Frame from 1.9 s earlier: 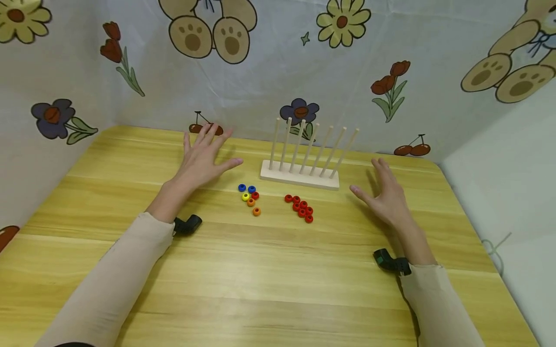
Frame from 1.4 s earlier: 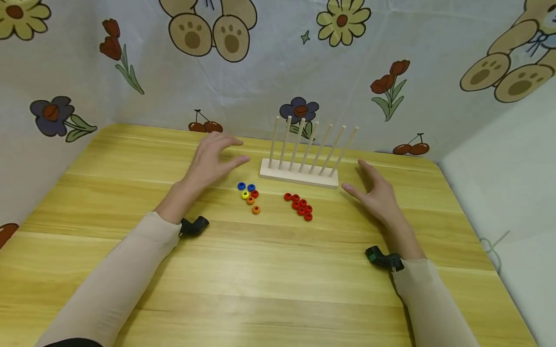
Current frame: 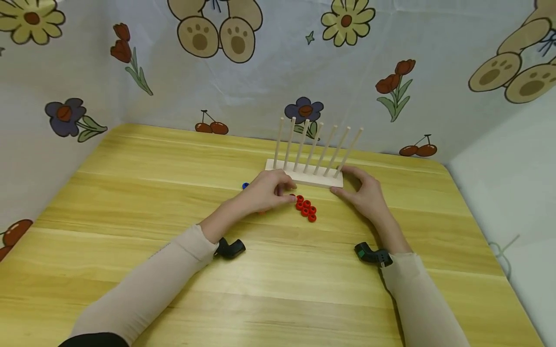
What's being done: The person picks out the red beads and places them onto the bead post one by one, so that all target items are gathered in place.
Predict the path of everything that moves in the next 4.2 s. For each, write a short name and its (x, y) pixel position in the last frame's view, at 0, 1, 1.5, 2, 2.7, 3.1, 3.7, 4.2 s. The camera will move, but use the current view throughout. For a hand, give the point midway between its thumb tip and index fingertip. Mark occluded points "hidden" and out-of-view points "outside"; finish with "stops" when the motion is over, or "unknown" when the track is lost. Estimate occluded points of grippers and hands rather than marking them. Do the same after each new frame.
red bead: (292, 197) (291, 197) (286, 166) (284, 119) stops
left hand: (300, 195) (298, 199) (294, 168) (292, 120) (289, 117) stops

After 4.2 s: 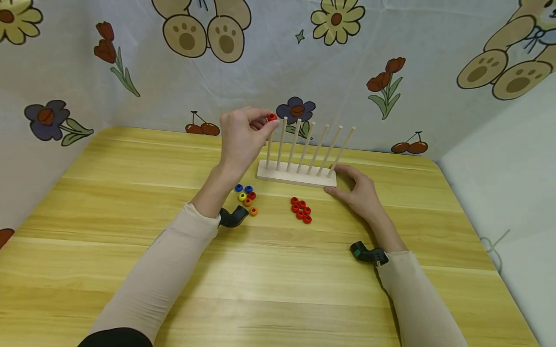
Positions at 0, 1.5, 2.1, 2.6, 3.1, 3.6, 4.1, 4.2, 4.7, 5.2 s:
red bead: (272, 118) hidden (267, 167) stops
red bead: (295, 200) (295, 200) (295, 200) (295, 202) (296, 204) (294, 200) (297, 182) (296, 176) (283, 133) (268, 116)
left hand: (281, 117) (292, 165) (302, 192) (306, 206) (301, 205) (300, 204) (303, 186) (304, 179) (292, 134) (276, 116)

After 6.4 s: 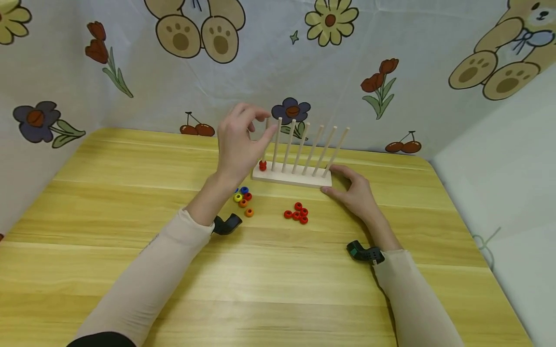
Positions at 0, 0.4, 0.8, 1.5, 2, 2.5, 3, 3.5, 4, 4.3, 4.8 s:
red bead: (288, 214) (288, 214) (288, 214) (288, 214) (289, 211) (292, 198) (289, 154) (268, 116) (268, 114) (268, 117) (263, 160)
left hand: (279, 122) (303, 170) (309, 207) (303, 219) (297, 215) (297, 202) (296, 157) (278, 118) stops

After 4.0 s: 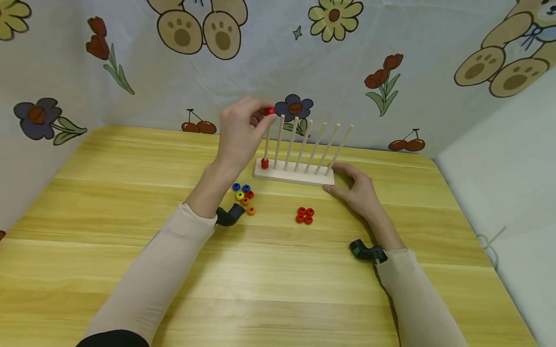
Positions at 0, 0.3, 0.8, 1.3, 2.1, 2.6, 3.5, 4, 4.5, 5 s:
red bead: (270, 111) (270, 114) (266, 158) stops
red bead: (301, 211) (301, 211) (301, 211) (301, 211) (301, 211) (302, 208) (300, 200) (289, 146) (265, 113) (266, 108)
left hand: (280, 112) (281, 113) (280, 114) (302, 164) (307, 195) (313, 211) (306, 203) (298, 148) (275, 113) (278, 108)

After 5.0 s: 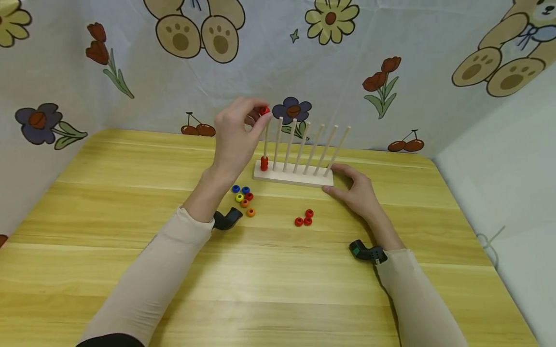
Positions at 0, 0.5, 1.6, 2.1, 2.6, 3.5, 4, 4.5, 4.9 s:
red bead: (264, 111) (268, 122) (265, 155) stops
red bead: (299, 222) (299, 222) (299, 222) (299, 222) (299, 214) (298, 205) (293, 178) (277, 142) (270, 118)
left hand: (275, 110) (279, 119) (299, 188) (312, 215) (312, 220) (304, 210) (301, 180) (286, 143) (279, 117)

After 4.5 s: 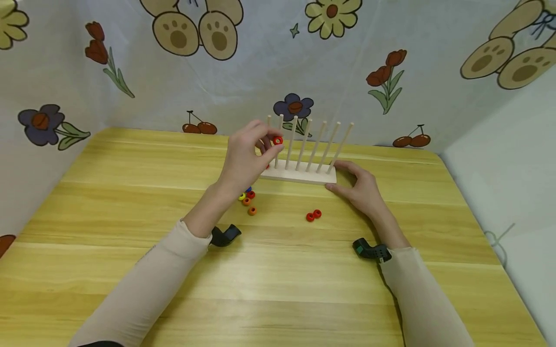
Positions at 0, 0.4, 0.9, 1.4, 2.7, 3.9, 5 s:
red bead: (277, 141) (269, 116) (268, 116) hidden (266, 149) stops
left hand: (286, 142) (279, 115) (278, 114) (281, 119) (302, 202) (310, 219) (317, 217)

